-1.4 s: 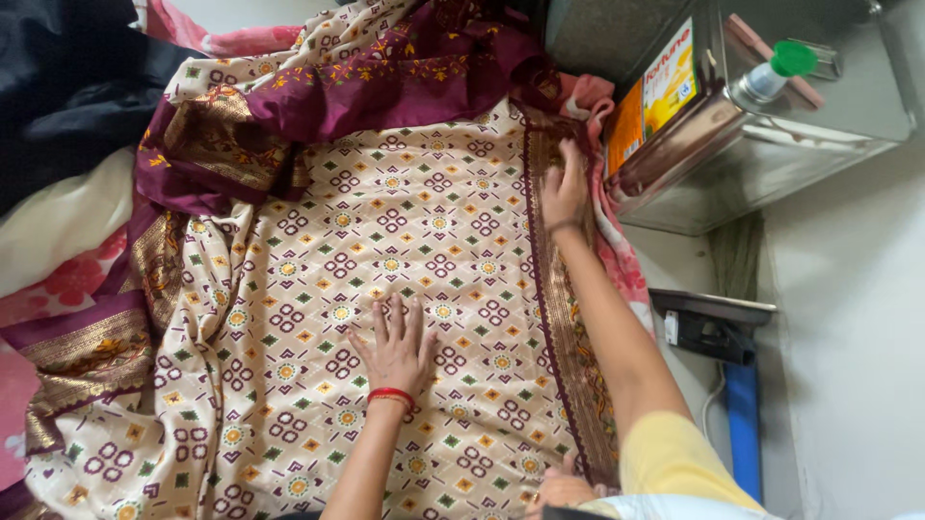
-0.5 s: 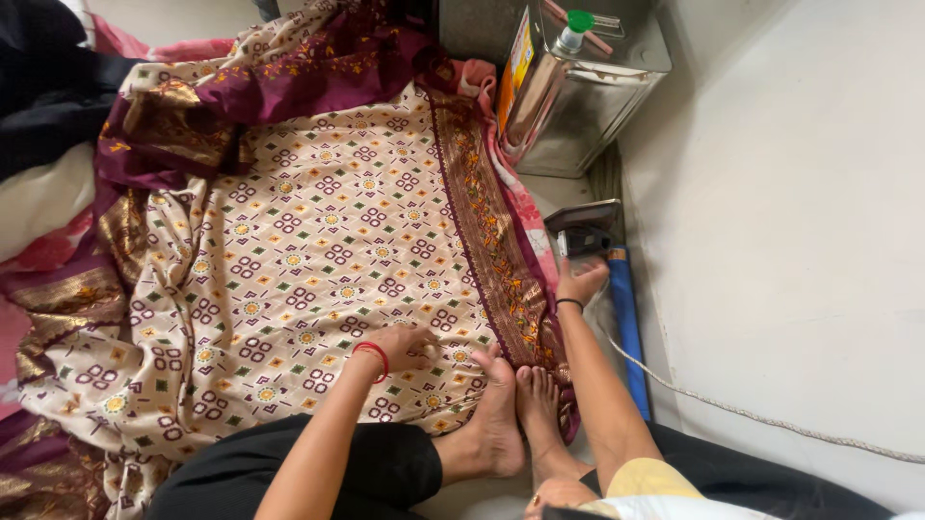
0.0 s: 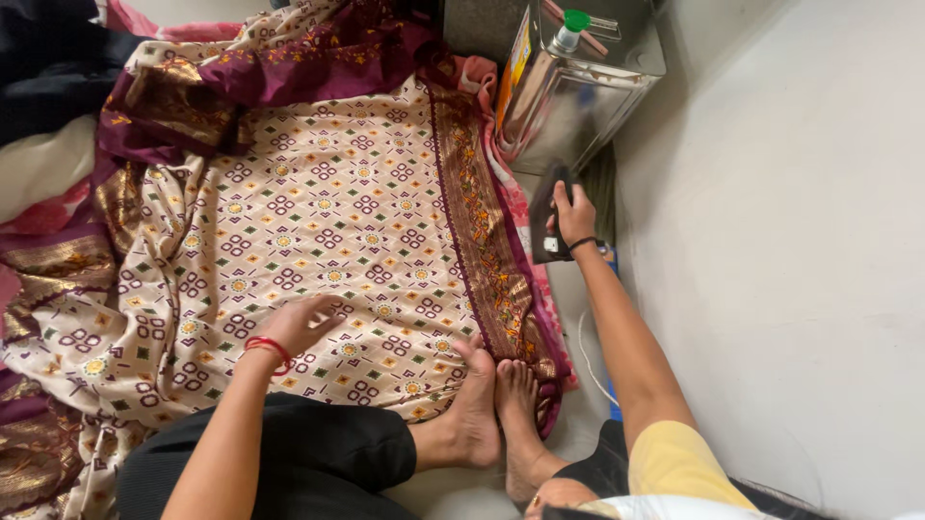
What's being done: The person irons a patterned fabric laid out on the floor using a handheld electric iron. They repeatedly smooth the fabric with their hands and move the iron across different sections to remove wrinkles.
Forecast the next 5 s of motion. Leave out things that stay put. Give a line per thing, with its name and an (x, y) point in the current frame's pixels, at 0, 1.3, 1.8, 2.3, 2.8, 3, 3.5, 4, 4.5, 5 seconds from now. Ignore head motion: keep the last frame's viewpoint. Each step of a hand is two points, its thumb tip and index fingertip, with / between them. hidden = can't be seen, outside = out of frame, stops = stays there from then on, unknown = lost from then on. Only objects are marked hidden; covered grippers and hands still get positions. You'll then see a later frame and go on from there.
black electric iron: (552, 214) (483, 250) (481, 207) (468, 184) (459, 243) (458, 259) (438, 224) (414, 154) (425, 204) (403, 238)
left hand: (340, 323)/(339, 304) (317, 300)/(302, 271) (319, 291)/(294, 264) (318, 289)/(288, 262) (315, 293)/(285, 260) (310, 292)/(282, 262) (287, 269)/(264, 250) (282, 261)/(254, 241) (274, 259)/(249, 241) (243, 266)/(211, 252)
right hand: (558, 184)/(558, 201) (480, 234)/(492, 211) (482, 188)/(495, 173) (460, 157)/(478, 144) (450, 221)/(469, 213) (447, 236)/(468, 231) (431, 186)/(443, 192) (406, 113)/(417, 125) (415, 169)/(423, 177) (394, 199)/(402, 210)

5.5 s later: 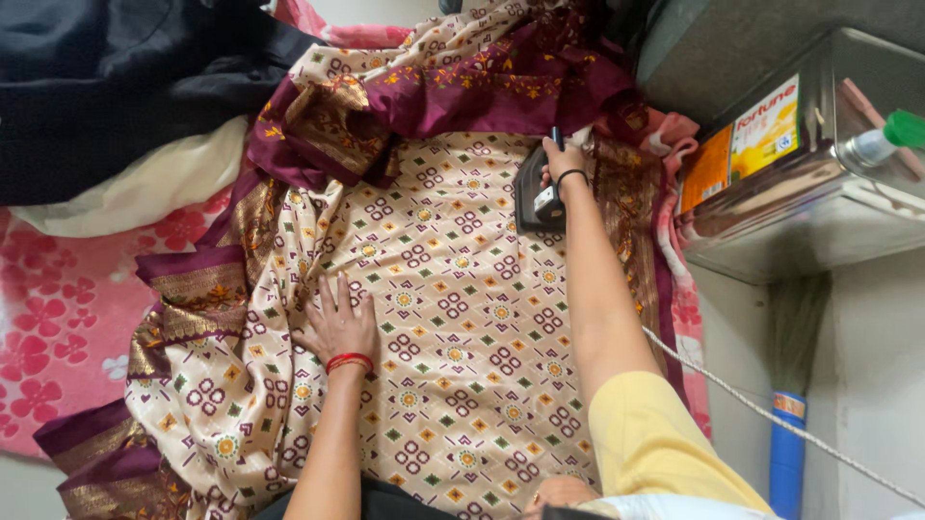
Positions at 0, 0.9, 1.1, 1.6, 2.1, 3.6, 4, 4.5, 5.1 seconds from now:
black electric iron: (541, 188) (530, 347) (527, 338) (515, 211) (513, 197) (463, 182) (424, 310) (399, 254) (410, 190)
left hand: (369, 299)/(341, 276) (362, 305)/(320, 281) (358, 305)/(315, 283) (353, 297)/(309, 283) (373, 297)/(356, 272) (346, 295)/(326, 278) (300, 285)/(307, 276) (291, 290)/(303, 279) (271, 290)/(300, 272)
right hand: (545, 140)/(547, 153) (533, 307)/(535, 317) (529, 295)/(532, 309) (520, 165)/(520, 181) (513, 149)/(514, 166) (465, 128)/(469, 145) (423, 259)/(430, 277) (401, 198)/(405, 220) (413, 125)/(414, 146)

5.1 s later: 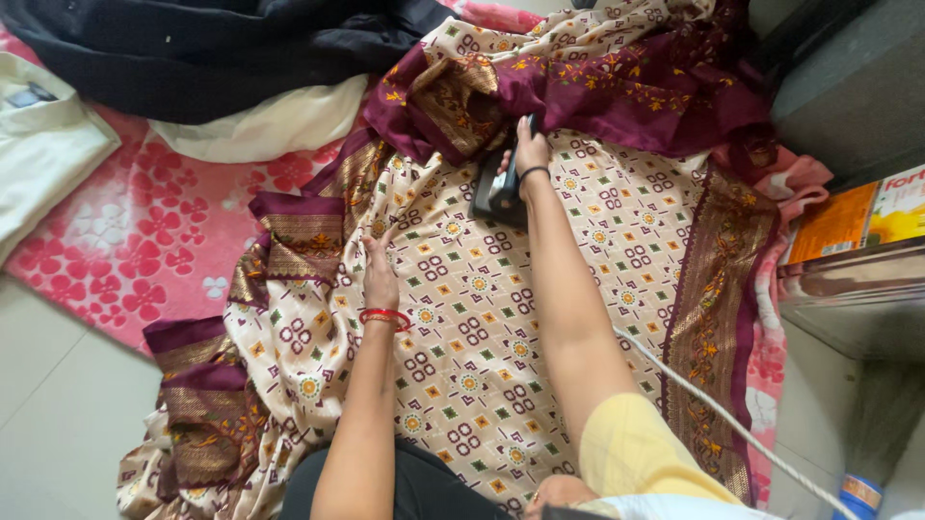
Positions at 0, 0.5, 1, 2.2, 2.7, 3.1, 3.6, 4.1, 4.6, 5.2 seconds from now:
black electric iron: (504, 178) (430, 323) (452, 202) (441, 387) (602, 390) (641, 398) (545, 395) (624, 351) (741, 401) (601, 383)
left hand: (365, 239)/(388, 231) (360, 246)/(360, 258) (360, 246)/(354, 251) (380, 263)/(343, 243) (388, 273)/(350, 245) (450, 286)/(432, 257) (449, 287)/(442, 257) (442, 286)/(436, 256) stops
right hand: (524, 115)/(518, 136) (446, 273)/(444, 290) (478, 143)/(470, 165) (422, 352)/(430, 357) (627, 349)/(615, 354) (676, 356)/(658, 371) (546, 348)/(541, 363) (644, 305)/(636, 314) (786, 361)/(768, 365) (598, 343)/(590, 352)

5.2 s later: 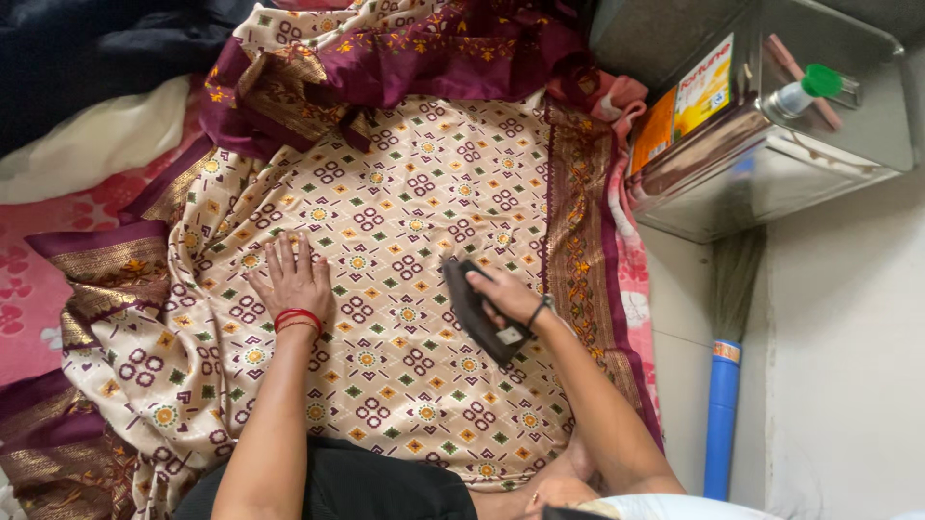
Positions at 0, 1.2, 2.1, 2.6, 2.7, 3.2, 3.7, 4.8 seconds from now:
black electric iron: (484, 309) (521, 282) (502, 307) (566, 306) (610, 309) (703, 304) (717, 314) (718, 315)
cream and maroon patterned saree: (369, 260) (369, 260) (369, 260) (369, 260) (369, 260) (369, 260) (369, 260) (394, 252)
left hand: (322, 260)/(301, 233) (329, 260)/(305, 236) (369, 302)/(351, 274) (357, 339)/(377, 308) (369, 329)/(379, 307) (391, 329)/(368, 291) (377, 301)/(363, 278) (293, 205)/(289, 196)
right hand: (472, 275)/(472, 285) (544, 231)/(536, 252) (499, 317)/(539, 277) (582, 302)/(582, 299) (625, 306)/(626, 298) (685, 326)/(713, 316) (684, 338)/(713, 330) (593, 253)/(598, 242)

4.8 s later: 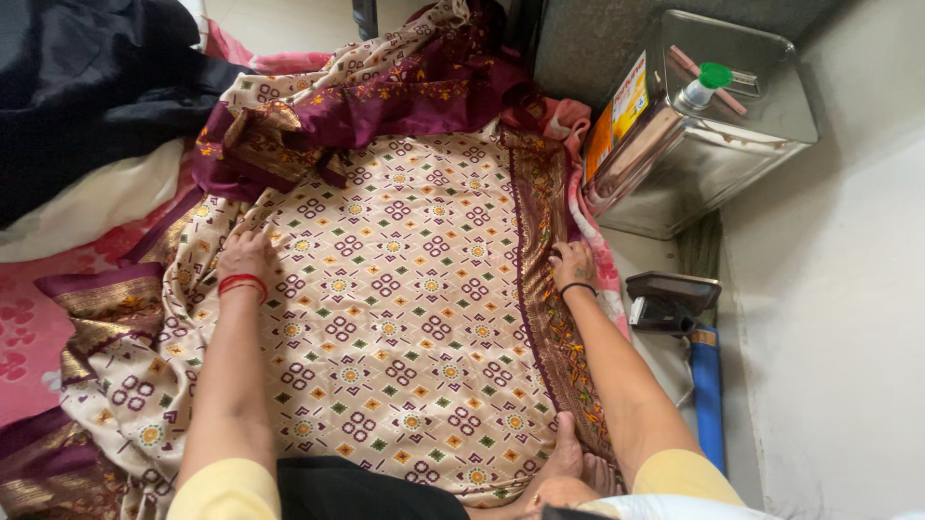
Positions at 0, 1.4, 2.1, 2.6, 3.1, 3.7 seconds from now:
cream and maroon patterned saree: (369, 282) (382, 343) (356, 315) (338, 285) stops
left hand: (270, 248)/(265, 240) (259, 490)/(244, 463) (384, 343)/(336, 281) (154, 290)/(109, 266) (232, 289)/(143, 250) (176, 299)/(97, 254)
right hand: (553, 258)/(555, 247) (609, 417)/(612, 409) (505, 345)/(517, 338) (456, 219)/(469, 211) (524, 167)/(530, 156) (411, 164)/(390, 115)

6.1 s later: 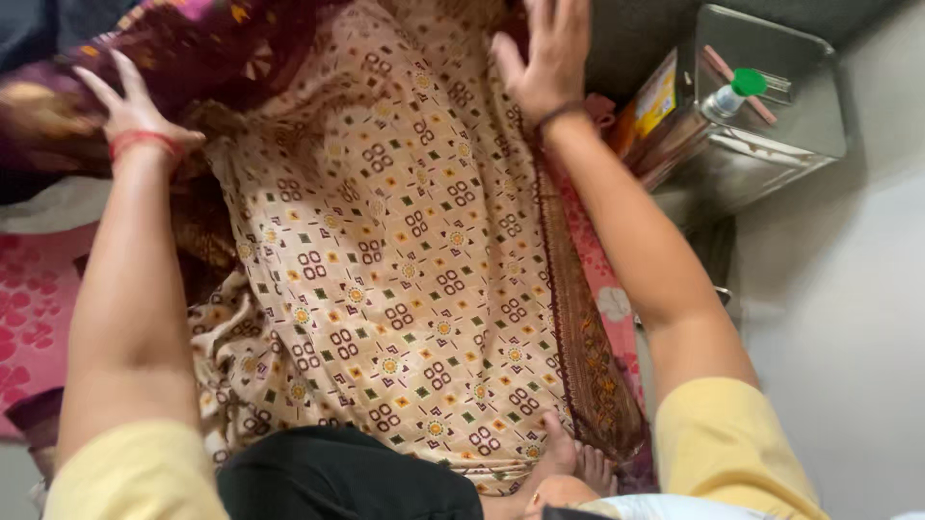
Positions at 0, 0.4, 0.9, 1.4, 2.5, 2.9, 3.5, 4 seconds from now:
cream and maroon patterned saree: (369, 238) (377, 263) (353, 273) (371, 280) (343, 244) (336, 249) (352, 252) (355, 242)
left hand: (199, 132)/(113, 59) (249, 299)/(209, 261) (91, 330)/(81, 321) (293, 227)/(275, 197) (333, 160)/(324, 138) (311, 164)/(291, 138) (282, 153)/(254, 128) (285, 174)/(267, 151)
right hand: (501, 71)/(517, 25) (577, 255)/(580, 236) (600, 277)/(601, 254) (555, 258)/(571, 235) (502, 208)/(502, 200) (483, 166)/(487, 178) (583, 94)/(595, 98) (546, 207)/(553, 185)

